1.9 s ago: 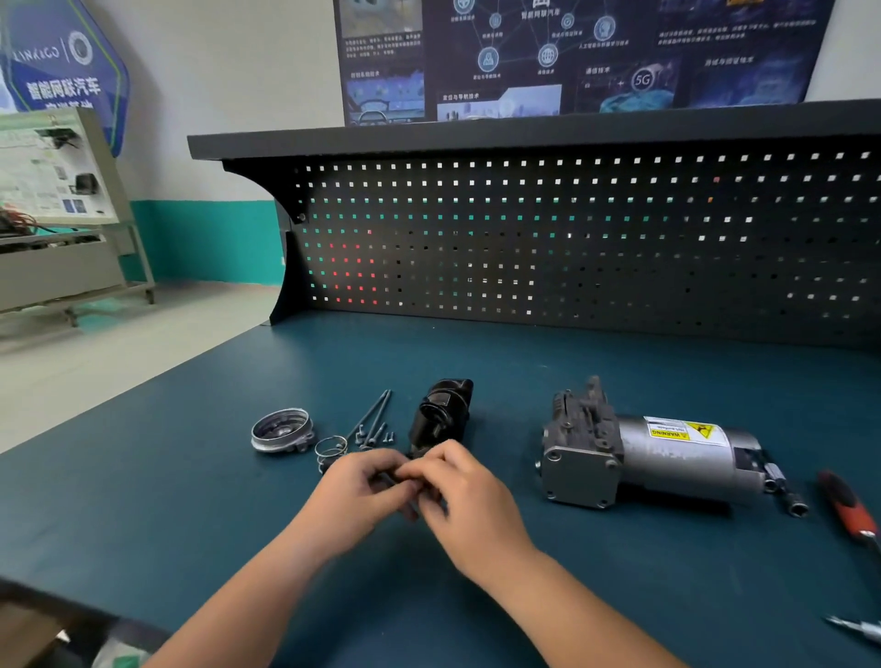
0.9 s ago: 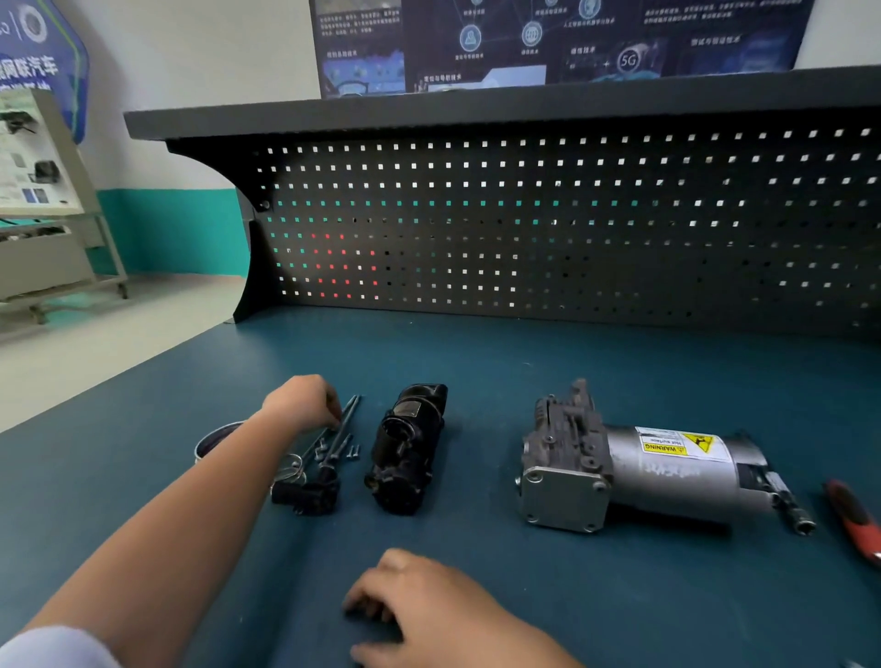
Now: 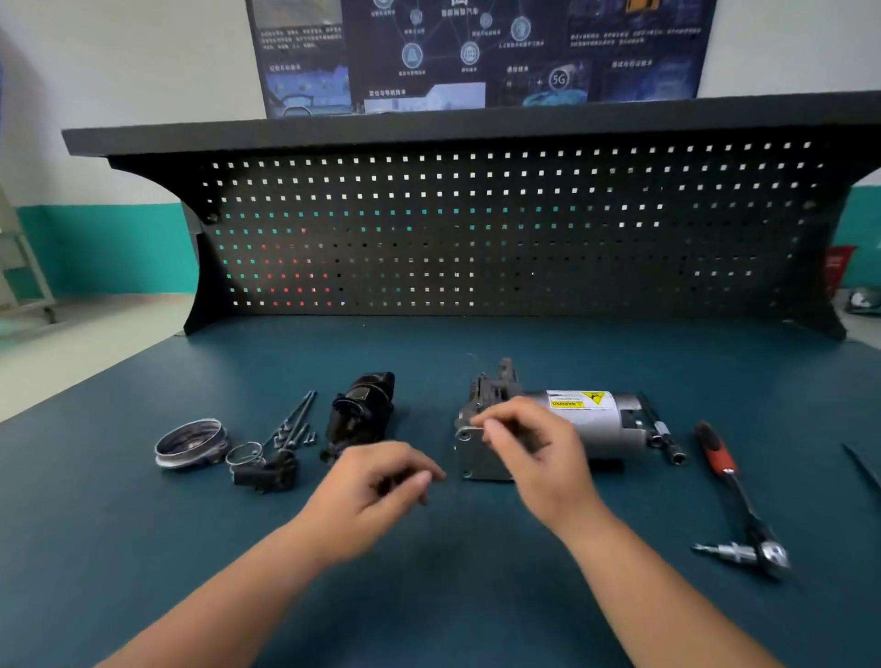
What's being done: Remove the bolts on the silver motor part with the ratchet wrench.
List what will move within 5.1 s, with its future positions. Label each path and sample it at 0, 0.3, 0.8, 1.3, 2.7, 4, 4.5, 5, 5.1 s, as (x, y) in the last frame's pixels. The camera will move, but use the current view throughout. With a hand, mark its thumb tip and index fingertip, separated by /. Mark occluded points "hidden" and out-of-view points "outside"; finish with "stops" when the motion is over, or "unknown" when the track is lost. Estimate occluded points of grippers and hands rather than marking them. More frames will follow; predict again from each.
red-handled ratchet wrench: (734, 485) (734, 485) (790, 464) (662, 420) (634, 507) (631, 438) (631, 451) (502, 404) (584, 416)
left hand: (431, 470)/(448, 477) (695, 604)/(696, 549) (746, 588)/(734, 547) (547, 445)/(561, 461) (524, 446)/(528, 462) (524, 445)/(546, 457) (529, 450)/(535, 460) (514, 449)/(528, 451) (517, 448)/(529, 453)
right hand: (482, 424)/(471, 428) (707, 424)/(711, 412) (747, 446)/(752, 427) (676, 370)/(675, 409) (659, 471)/(654, 485) (625, 386)/(632, 432) (623, 406)/(629, 441) (456, 380)/(480, 396) (566, 366)/(581, 376)

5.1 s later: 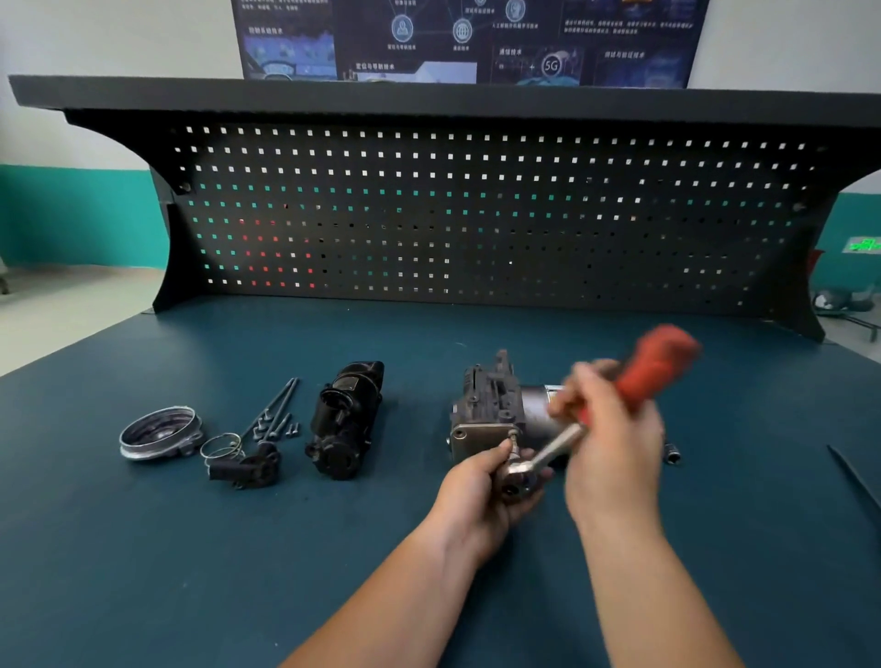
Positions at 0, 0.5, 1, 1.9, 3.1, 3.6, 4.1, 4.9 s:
red-handled ratchet wrench: (592, 417) (605, 411) (619, 418) (581, 396) (629, 463) (484, 386) (623, 486) (574, 396)
left hand: (513, 445)/(526, 450) (521, 448)/(550, 453) (527, 450)/(535, 453) (527, 452)/(529, 453) (522, 448)/(528, 453) (527, 471)/(535, 466) (520, 445)/(536, 458) (527, 459)/(530, 454)
right hand: (575, 364)/(593, 375) (585, 347)/(604, 373) (622, 353)/(634, 379) (558, 327)/(568, 346) (674, 415)/(662, 438) (436, 354)/(461, 372) (666, 445)/(661, 466) (548, 349)/(554, 366)

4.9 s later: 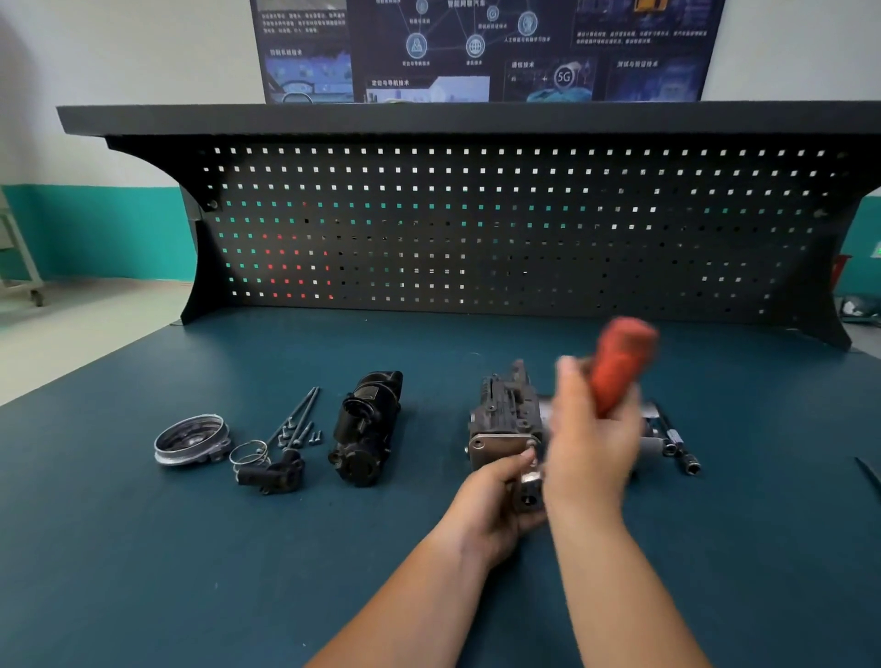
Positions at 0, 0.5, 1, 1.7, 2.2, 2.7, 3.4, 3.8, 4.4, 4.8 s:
red-handled ratchet wrench: (592, 406) (626, 418) (601, 425) (529, 386) (643, 491) (520, 387) (646, 479) (530, 386) (645, 481) (487, 401)
left hand: (545, 468)/(548, 463) (542, 459)/(561, 470) (548, 474)/(552, 473) (541, 475)/(548, 475) (539, 461)/(551, 465) (538, 476)/(536, 473) (540, 455)/(541, 468) (537, 474)/(539, 480) (535, 458)/(554, 470) (541, 475)/(544, 476)
right hand: (565, 359)/(571, 376) (621, 359)/(634, 376) (565, 375)/(584, 394) (480, 351)/(506, 377) (680, 446)/(681, 475) (477, 356)/(500, 380) (676, 432)/(678, 459) (489, 351)/(513, 376) (675, 437)/(672, 463) (453, 370)/(473, 393)

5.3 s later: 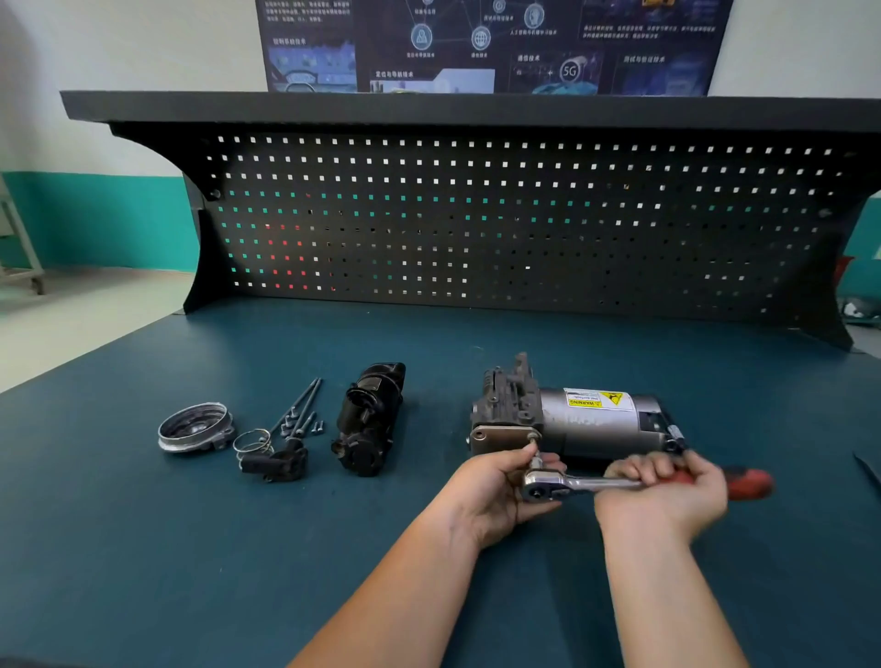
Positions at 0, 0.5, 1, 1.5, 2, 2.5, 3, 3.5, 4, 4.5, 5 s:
red-handled ratchet wrench: (643, 483) (487, 394) (650, 444) (539, 374) (634, 418) (630, 425) (539, 378) (648, 453) (543, 374) (640, 483) (505, 380)
left hand: (539, 450)/(559, 465) (540, 461)/(544, 460) (540, 452)/(555, 467) (536, 466)/(543, 461) (545, 452)/(554, 459) (540, 458)/(555, 465) (544, 469)/(555, 469) (538, 452)/(550, 462) (546, 461)/(553, 453) (543, 452)/(557, 462) (543, 463)/(551, 459)
right hand: (678, 449)/(679, 470) (445, 370)/(471, 394) (652, 398)/(669, 425) (494, 335)/(517, 362) (629, 362)/(649, 383) (635, 360)/(644, 387) (491, 340)/(511, 362) (682, 394)/(679, 425) (500, 328)/(518, 357) (678, 445)/(679, 467) (451, 358)/(469, 361)

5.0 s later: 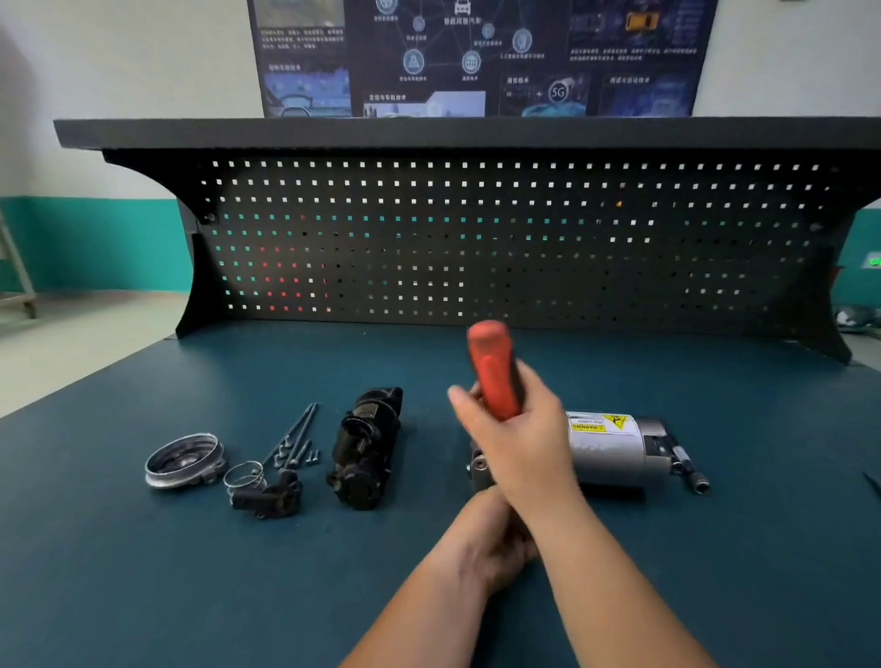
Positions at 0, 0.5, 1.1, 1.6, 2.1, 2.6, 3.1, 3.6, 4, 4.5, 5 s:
red-handled ratchet wrench: (507, 410) (655, 498) (610, 434) (649, 452) (587, 437) (641, 449) (587, 426) (657, 477) (485, 419) (661, 480) (538, 417)
right hand: (450, 388)/(469, 391) (674, 450)/(684, 475) (572, 378)/(579, 393) (646, 399)/(661, 419) (547, 383)/(565, 404) (638, 398)/(650, 422) (553, 371)/(567, 395) (682, 429)/(682, 453) (439, 394)/(466, 410) (683, 432)/(683, 458) (501, 372)/(520, 397)

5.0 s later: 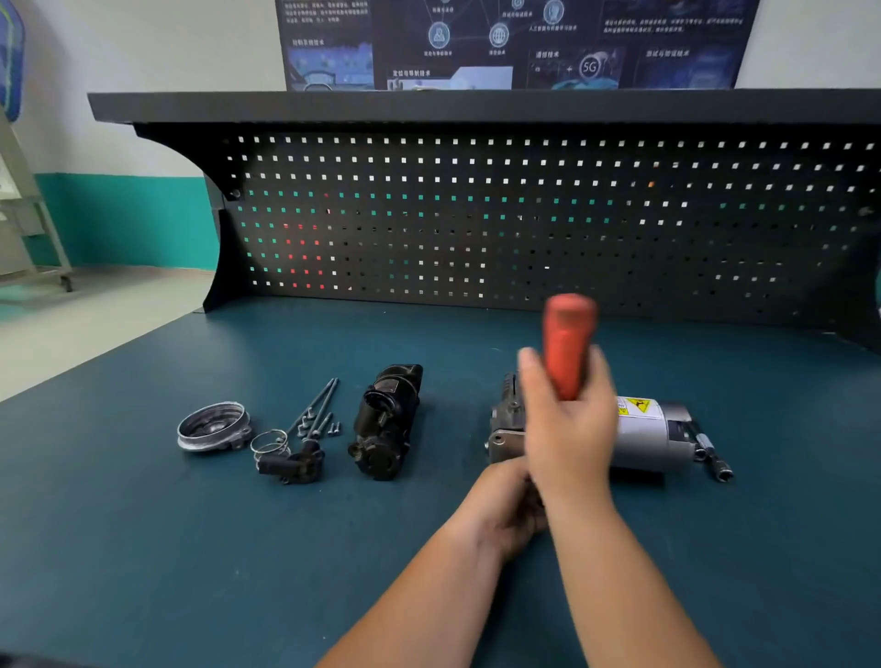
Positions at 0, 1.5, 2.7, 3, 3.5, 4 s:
red-handled ratchet wrench: (563, 394) (802, 495) (769, 466) stops
square metal cover plate: (507, 446) (520, 447) (516, 476) (421, 507) (291, 526) (280, 548)
short silver bolt: hidden (552, 448) (433, 503) (296, 476) (283, 371) hidden
left hand: (567, 473)/(567, 467) (550, 448)/(566, 457) (426, 505)/(429, 514) (296, 486)/(291, 482) (290, 376)/(285, 375) (321, 384)/(325, 381)
right hand: (526, 349)/(545, 374) (771, 418)/(778, 464) (527, 488)/(534, 458) (437, 533)/(437, 525) (304, 533)/(305, 509) (296, 558)/(288, 533)

